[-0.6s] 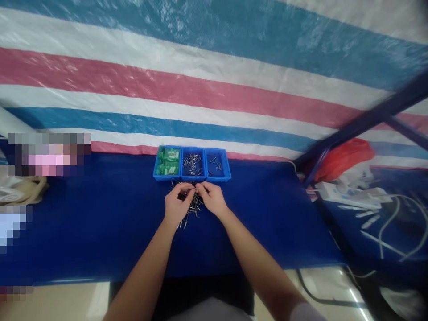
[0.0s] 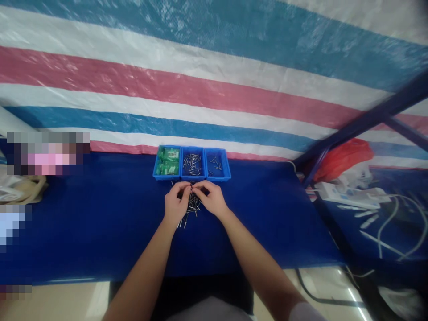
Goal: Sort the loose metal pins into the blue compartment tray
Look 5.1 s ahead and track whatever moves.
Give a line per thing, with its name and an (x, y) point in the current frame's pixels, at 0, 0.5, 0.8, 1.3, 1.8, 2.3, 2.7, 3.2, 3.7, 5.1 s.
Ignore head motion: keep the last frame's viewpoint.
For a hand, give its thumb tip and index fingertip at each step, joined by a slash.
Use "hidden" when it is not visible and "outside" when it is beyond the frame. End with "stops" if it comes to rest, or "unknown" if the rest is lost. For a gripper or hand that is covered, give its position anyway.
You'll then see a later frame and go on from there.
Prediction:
small bunch of metal pins: hidden hidden hidden hidden hidden hidden (192, 186) (194, 186) (195, 186) (211, 170)
left hand: (189, 187)/(190, 184) (189, 188)/(190, 184) (191, 188)/(190, 185) (193, 189)/(193, 186) (191, 188)/(190, 185) (193, 189)/(193, 183) (191, 188)/(191, 186) (190, 188)/(192, 191) (193, 189)/(193, 186) (186, 186)/(191, 195)
right hand: (194, 188)/(192, 187) (193, 190)/(192, 189) (193, 189)/(192, 189) (194, 187)/(193, 187) (194, 188)/(193, 186) (197, 185)/(195, 189) (194, 188)/(193, 185) (194, 188)/(194, 186) (196, 187)/(195, 185) (214, 173)/(213, 170)

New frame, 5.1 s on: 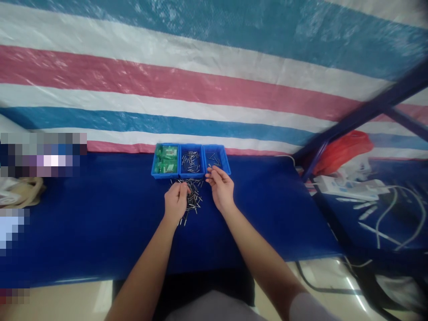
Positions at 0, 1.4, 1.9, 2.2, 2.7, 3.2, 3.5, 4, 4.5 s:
left hand: (185, 184)/(191, 193) (190, 185)/(190, 186) stops
right hand: (212, 171)/(211, 167) (198, 186)/(194, 185) (194, 184)/(197, 184) (201, 178)/(202, 170) (206, 175)/(206, 169) (206, 175)/(206, 169) (206, 175)/(205, 170) (195, 185)/(192, 181) (195, 186)/(191, 185)

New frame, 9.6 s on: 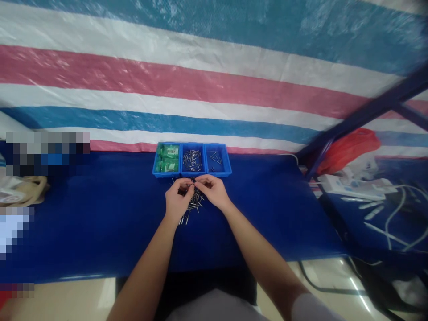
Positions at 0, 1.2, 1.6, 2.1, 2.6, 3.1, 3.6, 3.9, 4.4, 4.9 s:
small bunch of metal pins: (194, 180) (192, 181) (194, 182) (193, 181) (195, 182) (194, 180) (194, 181) (194, 181) (203, 175) hidden
right hand: (195, 184)/(195, 181) (195, 185)/(193, 183) (196, 181)/(195, 185) (195, 185)/(193, 183) (197, 182)/(194, 185) (196, 183)/(193, 184) (195, 183)/(194, 180) (194, 185)/(194, 182) (203, 176)/(203, 174) (199, 181)/(196, 180)

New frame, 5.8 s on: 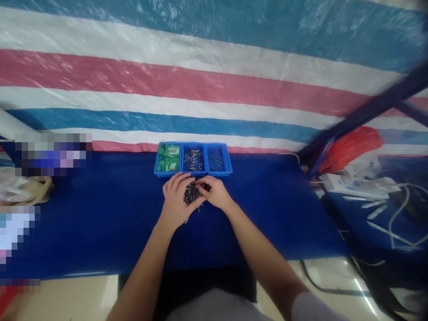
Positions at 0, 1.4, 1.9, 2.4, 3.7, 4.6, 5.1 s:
pile of loose metal pins: (191, 193) (197, 187) (197, 188) (198, 186) (195, 188) stops
left hand: (203, 198)/(195, 181) (205, 193)/(199, 169) (201, 188)/(201, 177) (199, 187)/(201, 182) (192, 183)/(192, 179) stops
right hand: (197, 186)/(194, 185) (205, 177)/(205, 180) (207, 197)/(209, 195) (206, 186)/(206, 186) (201, 179)/(199, 179) stops

